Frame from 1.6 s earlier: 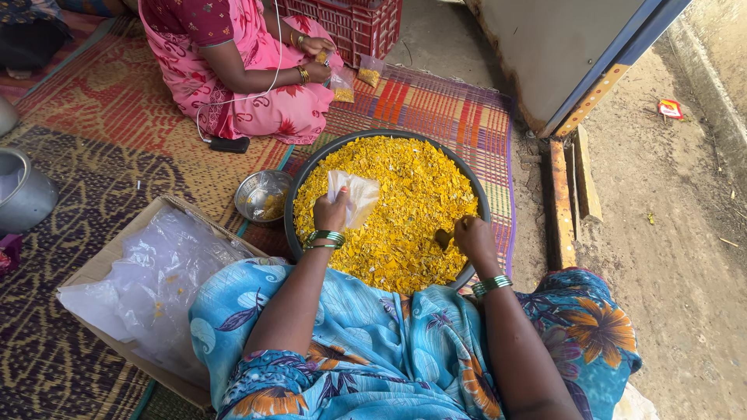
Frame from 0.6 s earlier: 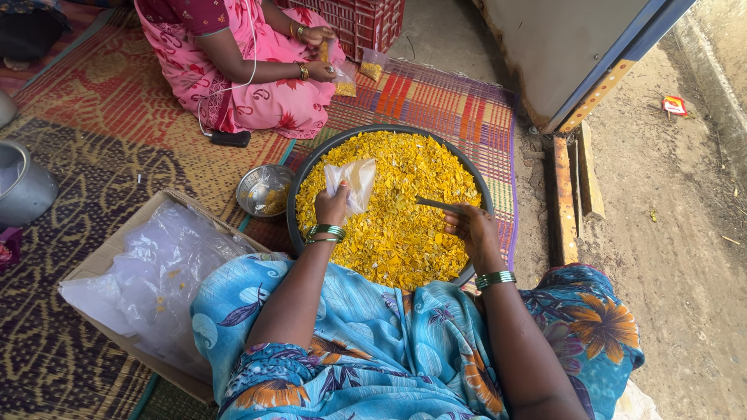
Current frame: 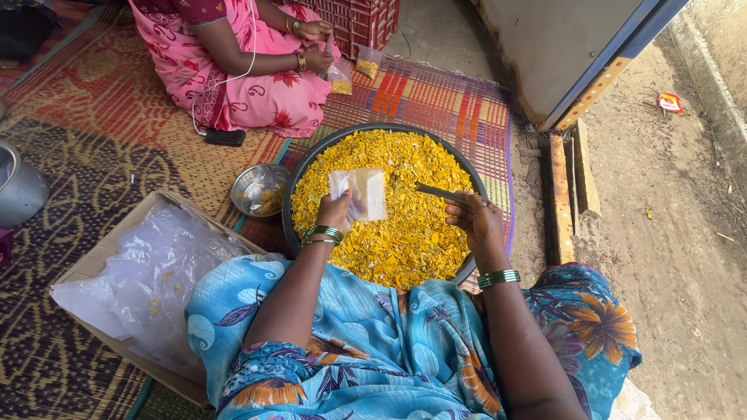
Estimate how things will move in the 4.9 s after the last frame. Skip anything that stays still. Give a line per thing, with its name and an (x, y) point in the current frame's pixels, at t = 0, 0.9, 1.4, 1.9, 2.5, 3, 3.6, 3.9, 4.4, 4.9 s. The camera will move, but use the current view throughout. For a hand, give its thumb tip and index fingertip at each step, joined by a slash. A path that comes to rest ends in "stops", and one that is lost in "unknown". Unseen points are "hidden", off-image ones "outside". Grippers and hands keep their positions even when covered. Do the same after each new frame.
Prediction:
metal spoon: (430, 190) (421, 190) (416, 193) (411, 201) (384, 182) (417, 209) (420, 196) (414, 191) (393, 206) (420, 176)
small clear plastic bag: (361, 195) (359, 195) (369, 200) (379, 205) (364, 196) (357, 193) (355, 203) (358, 207) (372, 213) (359, 205)
left hand: (350, 192)/(354, 194) (351, 194)/(353, 191) (359, 196)/(364, 203) (357, 187)/(374, 193) (339, 182)/(360, 183) (337, 186)/(352, 183) (331, 196)/(339, 198) (333, 198)/(342, 202) (344, 197)/(365, 201) (333, 197)/(350, 192)
right hand: (471, 193)/(459, 193) (464, 193)/(450, 192) (461, 192)/(448, 193) (442, 193)/(438, 195) (417, 209)/(410, 194) (435, 210)/(433, 208) (460, 199)/(448, 199) (460, 195)/(447, 194) (417, 211)/(411, 203) (459, 188)/(451, 183)

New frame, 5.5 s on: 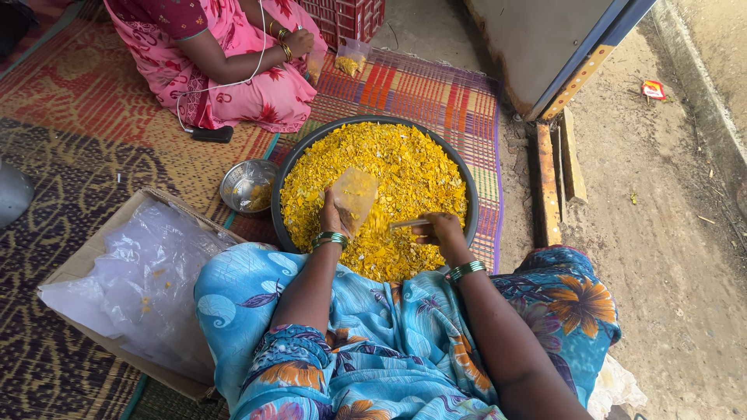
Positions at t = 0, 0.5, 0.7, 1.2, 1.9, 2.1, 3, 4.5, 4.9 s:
metal spoon: (405, 224) (417, 181) (401, 181) (419, 171) hidden hidden (411, 196) (403, 199) (410, 206)
small clear plastic bag: (355, 198) (353, 202) (352, 204) (356, 201) (379, 208) (395, 213) (320, 184) (256, 176) (256, 176)
left hand: (326, 188)/(342, 185) (322, 194)/(341, 196) (324, 195)/(342, 198) (326, 190)/(344, 190) (362, 193)/(370, 194) (365, 198)/(358, 172) (309, 165)/(304, 158) (183, 144)/(176, 141) (211, 297)/(178, 289)
right hand: (430, 213)/(422, 216) (457, 182)/(446, 183) (437, 184)/(429, 182) (453, 174)/(447, 173) (405, 208)/(403, 204) (414, 202)/(410, 197) (429, 196)/(428, 183) (416, 197)/(413, 185) (419, 204)/(417, 193)

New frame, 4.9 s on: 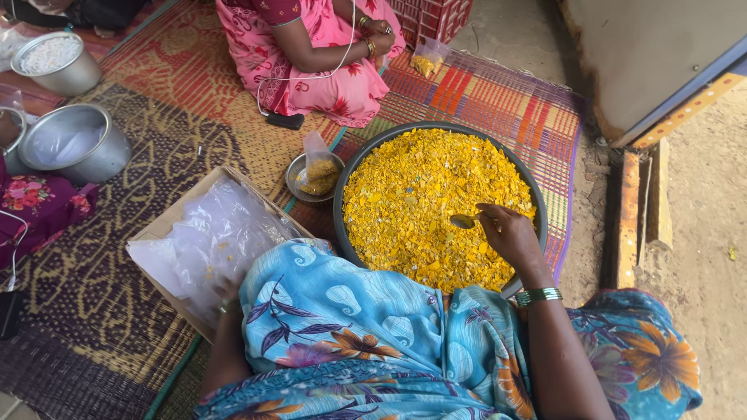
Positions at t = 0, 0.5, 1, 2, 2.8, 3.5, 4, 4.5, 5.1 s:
metal spoon: (469, 219) (486, 229) (489, 228) (491, 224) (511, 227) (471, 214) (470, 221) (477, 224) (476, 211)
small clear plastic bag: hidden hidden (286, 186) (388, 169) (388, 168) (393, 176) (396, 180) (395, 173) (399, 190)
left hand: (262, 275)/(235, 261) (259, 275)/(247, 271) (264, 172)/(260, 162) (371, 157)/(371, 155) (381, 174)/(368, 175) (386, 184)/(374, 181) (388, 188)/(385, 187) (382, 179)/(383, 171) (389, 196)/(396, 190)
right hand: (480, 218)/(479, 207) (495, 227)/(493, 215) (500, 224)/(498, 213) (496, 218)/(496, 210) (528, 212)/(529, 210) (485, 214)/(482, 211) (484, 218)/(483, 222) (503, 221)/(490, 227) (521, 217)/(510, 218)

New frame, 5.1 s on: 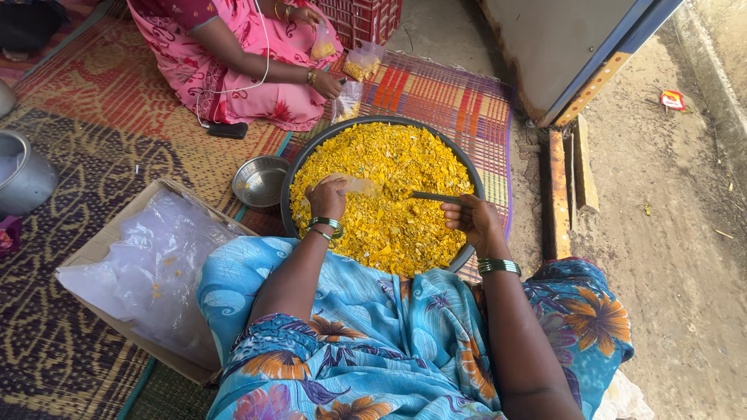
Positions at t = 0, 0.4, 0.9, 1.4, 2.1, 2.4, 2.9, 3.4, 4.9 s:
metal spoon: (425, 196) (421, 198) (411, 201) (404, 193) (386, 196) (399, 197) (403, 199) (454, 235) (405, 208)
small clear plastic bag: (351, 186) (352, 189) (354, 195) (360, 191) (359, 201) (361, 213) (349, 218) (342, 214) (336, 215)
left hand: (342, 192)/(348, 186) (344, 195)/(351, 188) (352, 204)/(364, 199) (386, 204)/(364, 173) (371, 197)/(359, 181) (355, 195)/(358, 190) (361, 202)/(363, 194) (365, 204)/(367, 204) (366, 208)/(368, 202)
right hand: (465, 196)/(456, 198) (460, 196)/(451, 198) (451, 196)/(441, 202) (434, 190)/(423, 196) (407, 200)/(403, 202) (425, 193)/(418, 196) (438, 190)/(427, 195) (471, 208)/(467, 223) (444, 200)/(430, 202)

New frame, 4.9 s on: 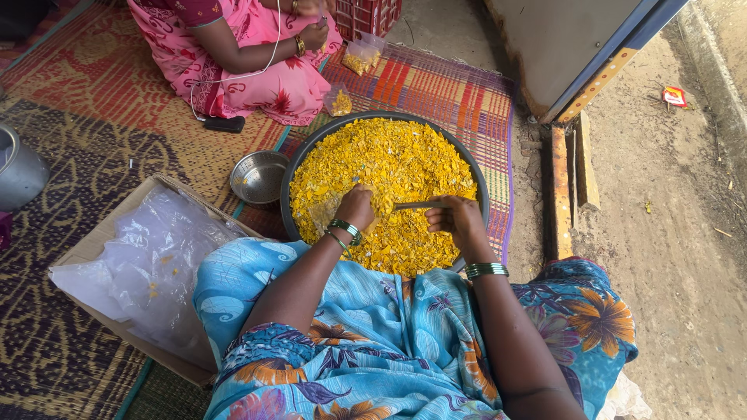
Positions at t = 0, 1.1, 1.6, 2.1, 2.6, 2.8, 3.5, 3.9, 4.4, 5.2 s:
metal spoon: (407, 205) (413, 206) (412, 214) (425, 190) (405, 205) (400, 210) (408, 178) (441, 155) (424, 166) (412, 173)
small clear plastic bag: (336, 211) (338, 218) (345, 218) (361, 214) (362, 220) (363, 222) (363, 196) (355, 183) (261, 145) (261, 167)
left hand: (367, 204)/(368, 198) (369, 209)/(374, 197) (368, 209)/(370, 199) (364, 206)/(366, 187) (365, 209)/(366, 189) (367, 211)/(368, 200) (357, 180)/(357, 160) (341, 166)/(345, 148) (261, 119)/(249, 105) (243, 150)/(242, 156)
right hand: (447, 198)/(432, 200) (428, 209)/(422, 210) (434, 215)/(422, 219) (457, 195)/(449, 199) (441, 203)/(431, 208) (432, 206)/(423, 217) (452, 184)/(444, 186) (486, 172)/(478, 175) (463, 177)/(456, 183) (444, 179)/(437, 182)

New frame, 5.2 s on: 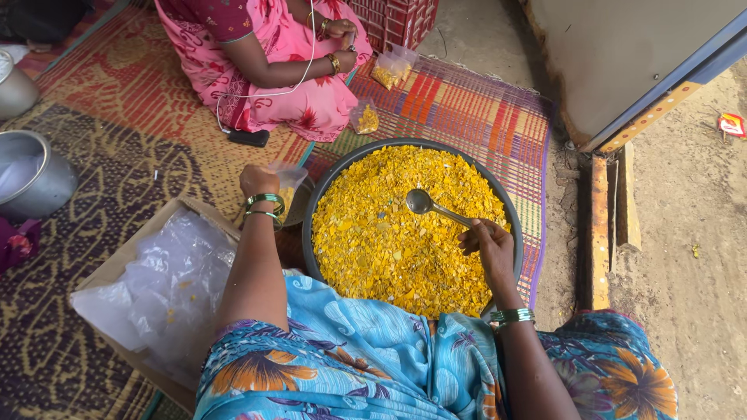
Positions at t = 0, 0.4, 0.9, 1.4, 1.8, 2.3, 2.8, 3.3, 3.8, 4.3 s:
metal spoon: (442, 211) (436, 212) (435, 213) (442, 218) (443, 225) (459, 219) (468, 217) (451, 234) (455, 229) (457, 228)
small clear plastic bag: hidden hidden hidden hidden hidden (234, 248) (319, 173) (407, 177) (379, 212) (386, 211)
left hand: (270, 170)/(268, 176) (279, 178)/(273, 180) (272, 170)/(255, 154) (228, 280)/(216, 270) (230, 305)/(226, 304) (202, 256)/(203, 256) (318, 155)/(317, 152) (387, 192)/(384, 181) (361, 237)/(375, 236) (376, 220)/(375, 201)
right hand: (477, 221)/(469, 222) (471, 221)/(461, 223) (467, 222)/(458, 224) (474, 227)/(467, 227) (474, 233)/(467, 232) (493, 229)/(488, 225) (500, 227)/(491, 225) (481, 233)/(469, 231) (483, 228)/(471, 227) (485, 228)/(473, 227)

